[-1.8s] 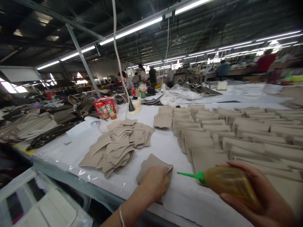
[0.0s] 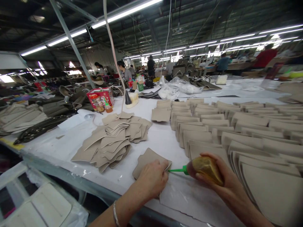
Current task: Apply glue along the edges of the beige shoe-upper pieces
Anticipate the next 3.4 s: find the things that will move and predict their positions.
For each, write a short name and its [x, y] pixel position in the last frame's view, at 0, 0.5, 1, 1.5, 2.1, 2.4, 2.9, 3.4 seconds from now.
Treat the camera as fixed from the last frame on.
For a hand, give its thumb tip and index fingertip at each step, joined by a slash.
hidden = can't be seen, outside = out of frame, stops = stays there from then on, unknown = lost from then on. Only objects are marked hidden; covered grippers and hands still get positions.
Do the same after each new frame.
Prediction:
glue squeeze bottle with green nozzle: [204, 170] [203, 172] [203, 182] [202, 191] [205, 181] [206, 172] [205, 180] [208, 177]
right hand: [198, 171]/[202, 156] [198, 175]/[200, 159] [197, 187]/[199, 168] [197, 191]/[198, 172] [198, 183]/[203, 166] [200, 177]/[205, 161] [199, 179]/[203, 162] [202, 181]/[206, 164]

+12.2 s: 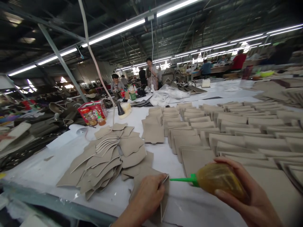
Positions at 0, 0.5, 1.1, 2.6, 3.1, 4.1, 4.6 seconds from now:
glue squeeze bottle with green nozzle: [219, 180] [198, 181] [200, 184] [202, 194] [202, 203] [204, 209] [205, 206]
right hand: [214, 188]/[216, 162] [188, 188]/[192, 167] [194, 187]/[195, 170] [196, 199]/[197, 179] [198, 208]/[198, 185] [198, 214]/[197, 189] [200, 211]/[200, 187]

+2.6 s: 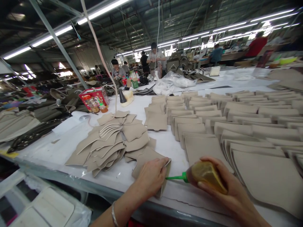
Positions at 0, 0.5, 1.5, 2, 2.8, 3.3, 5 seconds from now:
glue squeeze bottle with green nozzle: [205, 177] [204, 185] [206, 190] [207, 187] [203, 174] [207, 172] [208, 174]
right hand: [199, 181]/[201, 163] [200, 188]/[201, 169] [200, 193]/[200, 172] [202, 191]/[204, 171] [197, 175]/[201, 158] [200, 173]/[203, 156] [206, 172]/[204, 159]

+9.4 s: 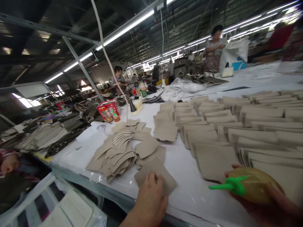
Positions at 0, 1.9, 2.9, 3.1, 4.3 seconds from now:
glue squeeze bottle with green nozzle: [251, 185] [241, 177] [211, 180] [212, 179] [216, 188]
left hand: [163, 197]/[163, 181] [172, 177]/[181, 172] [173, 179]/[181, 178] [173, 179]/[182, 176] [173, 177]/[181, 170]
right hand: [256, 180]/[243, 169] [235, 178]/[237, 160] [204, 182]/[203, 165] [205, 181]/[204, 163] [210, 188]/[211, 170]

